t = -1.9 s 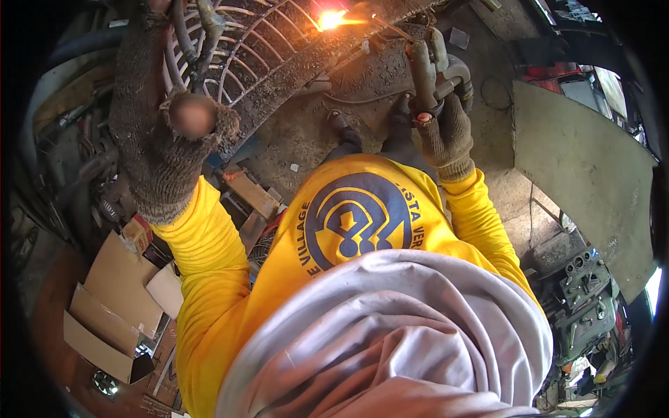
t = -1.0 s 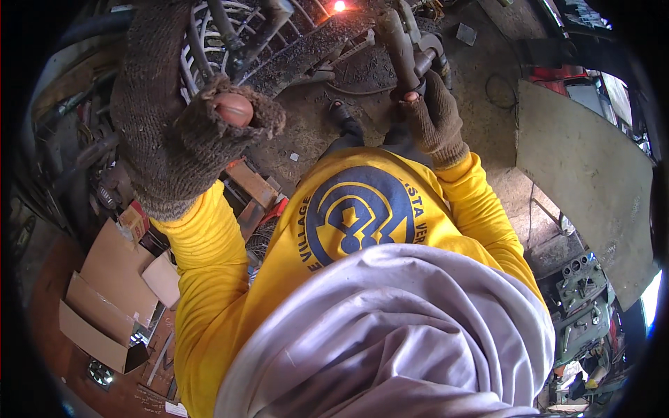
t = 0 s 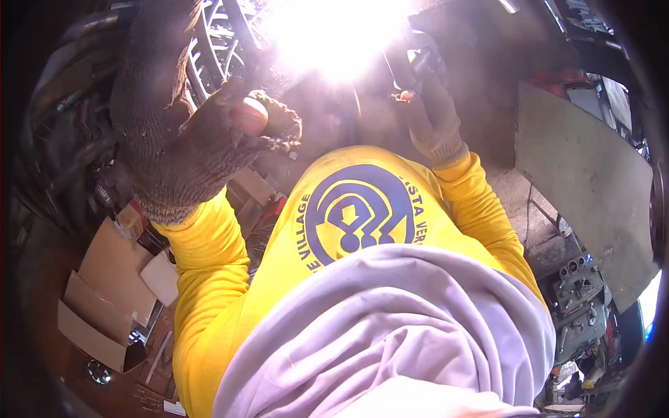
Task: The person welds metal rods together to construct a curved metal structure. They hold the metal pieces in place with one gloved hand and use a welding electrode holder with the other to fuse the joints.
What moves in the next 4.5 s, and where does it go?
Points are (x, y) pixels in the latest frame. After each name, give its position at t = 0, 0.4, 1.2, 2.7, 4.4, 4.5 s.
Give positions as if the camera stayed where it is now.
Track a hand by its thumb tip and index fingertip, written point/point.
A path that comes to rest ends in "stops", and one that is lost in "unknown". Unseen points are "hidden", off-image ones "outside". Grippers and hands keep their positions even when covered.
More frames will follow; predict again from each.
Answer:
right hand: (403, 92)/(401, 62) (406, 94)/(405, 63) (402, 95)/(406, 70) (411, 95)/(410, 66) (404, 96)/(415, 64) (401, 100)/(411, 71)

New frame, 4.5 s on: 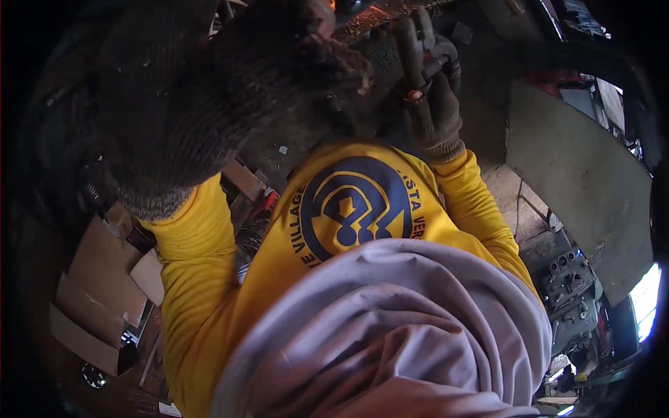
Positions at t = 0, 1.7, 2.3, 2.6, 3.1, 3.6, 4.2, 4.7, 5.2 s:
curved metal rod grille: hidden hidden (251, 11) (251, 12) (254, 16) (270, 17) (265, 49) (271, 52) (265, 56)
welding electrode holder: (417, 52) (401, 69) (377, 58) (376, 55) (396, 57) (419, 57) (392, 48) (387, 48) (384, 46)
right hand: (403, 94)/(413, 65) (381, 99)/(381, 68) (394, 94)/(385, 61) (381, 98)/(389, 69) (385, 91)/(393, 67) (417, 95)/(424, 73) (393, 90)/(401, 65) (390, 89)/(400, 63) (389, 86)/(396, 66)

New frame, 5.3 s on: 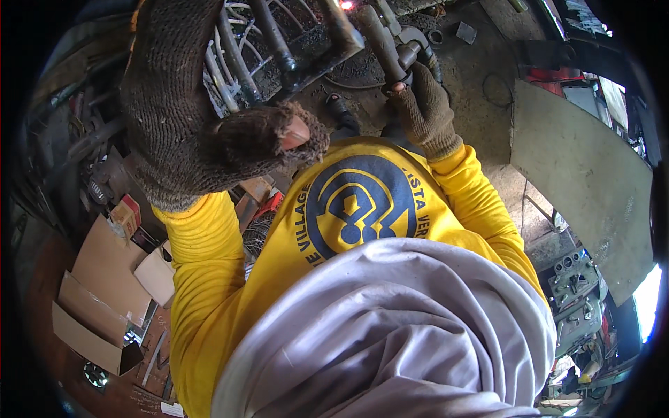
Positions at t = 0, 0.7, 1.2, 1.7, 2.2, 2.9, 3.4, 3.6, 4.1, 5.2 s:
curved metal rod grille: (274, 50) (267, 39) (260, 39) (259, 33) (263, 35) (254, 38) (265, 39) (266, 39) (272, 40) (280, 34)
welding electrode holder: (388, 45) (387, 44) (400, 41) (396, 43) (392, 44) (392, 43) (403, 44) (399, 43) (394, 45) (380, 60)
left hand: (267, 133)/outside (250, 102)/outside (277, 103)/outside (279, 109)/outside (267, 114)/(222, 29) (223, 100)/(156, 47) (229, 61)/(162, 23) (230, 60)/(177, 36) (231, 75)/(184, 40) (178, 74)/(127, 63)
right hand: (393, 85)/(400, 64) (387, 86)/(400, 64) (402, 85)/(402, 65) (400, 84)/(407, 59) (393, 89)/(402, 61) (393, 82)/(395, 52) (402, 86)/(403, 57) (398, 90)/(400, 64) (395, 82)/(400, 59) (395, 87)/(391, 58)

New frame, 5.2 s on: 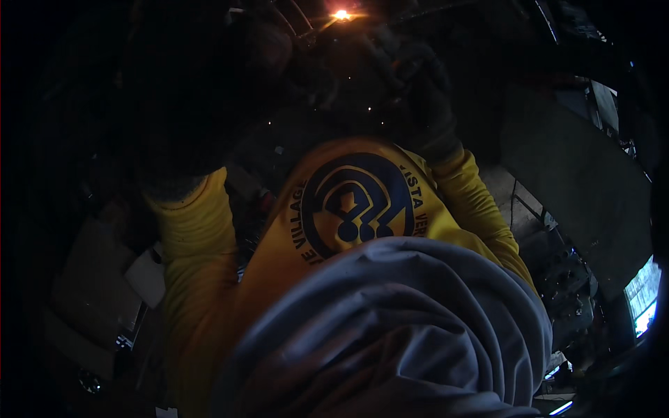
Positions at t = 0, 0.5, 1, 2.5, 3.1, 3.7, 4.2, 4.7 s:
curved metal rod grille: (298, 19) (333, 19) hidden (335, 25) (324, 21) (261, 39) (289, 39) (253, 28)
welding electrode holder: (387, 54) (380, 59) (389, 62) (382, 64) (394, 62) (406, 60) (408, 47) (388, 42)
left hand: (185, 53)/(137, 32) (175, 59)/(152, 39) (204, 45)/(171, 25) (193, 70)/(163, 35) (232, 81)/(189, 21) (254, 90)/outside (312, 102)/outside (293, 115)/outside
right hand: (400, 81)/(398, 52) (383, 88)/(379, 58) (383, 95)/(380, 72) (387, 93)/(391, 68) (391, 92)/(404, 62) (408, 102)/(412, 78) (409, 87)/(411, 68) (387, 85)/(398, 61)

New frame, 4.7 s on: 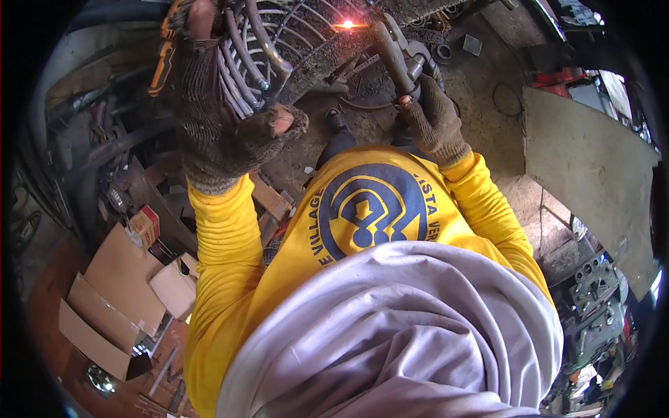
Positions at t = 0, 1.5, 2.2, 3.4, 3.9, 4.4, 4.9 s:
curved metal rod grille: (261, 52) (303, 42) (297, 37) (320, 44) (332, 33) (370, 31) hidden
welding electrode holder: (397, 56) (414, 69) (419, 61) (410, 58) (426, 59) (398, 58) (397, 63)
left hand: (301, 122)/(204, 0) (340, 97)/outside (320, 81)/outside (351, 98)/outside (313, 64)/outside (262, 3)/outside unknown
right hand: (401, 97)/(411, 73) (408, 96)/(412, 71) (412, 98)/(420, 70) (403, 92)/(417, 76) (426, 93)/(432, 65) (408, 93)/(417, 59) (405, 97)/(416, 71)

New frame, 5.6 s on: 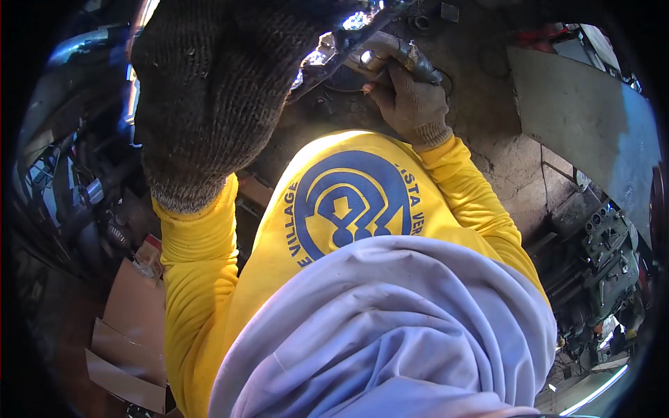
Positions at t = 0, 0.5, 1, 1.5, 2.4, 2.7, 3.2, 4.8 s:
curved metal rod grille: hidden hidden (325, 39) (317, 33) (266, 10) (230, 37) (225, 69) (211, 77)
welding electrode holder: (364, 56) (361, 55) (359, 50) (360, 49) (381, 41) (392, 36) (368, 47) (370, 45)
right hand: (373, 88)/(384, 63) (371, 87)/(368, 61) (373, 86)/(379, 58) (369, 84)/(378, 54) (388, 80)/(391, 58) (393, 87)/(399, 57) (374, 99)/(389, 56) (373, 92)/(377, 51)

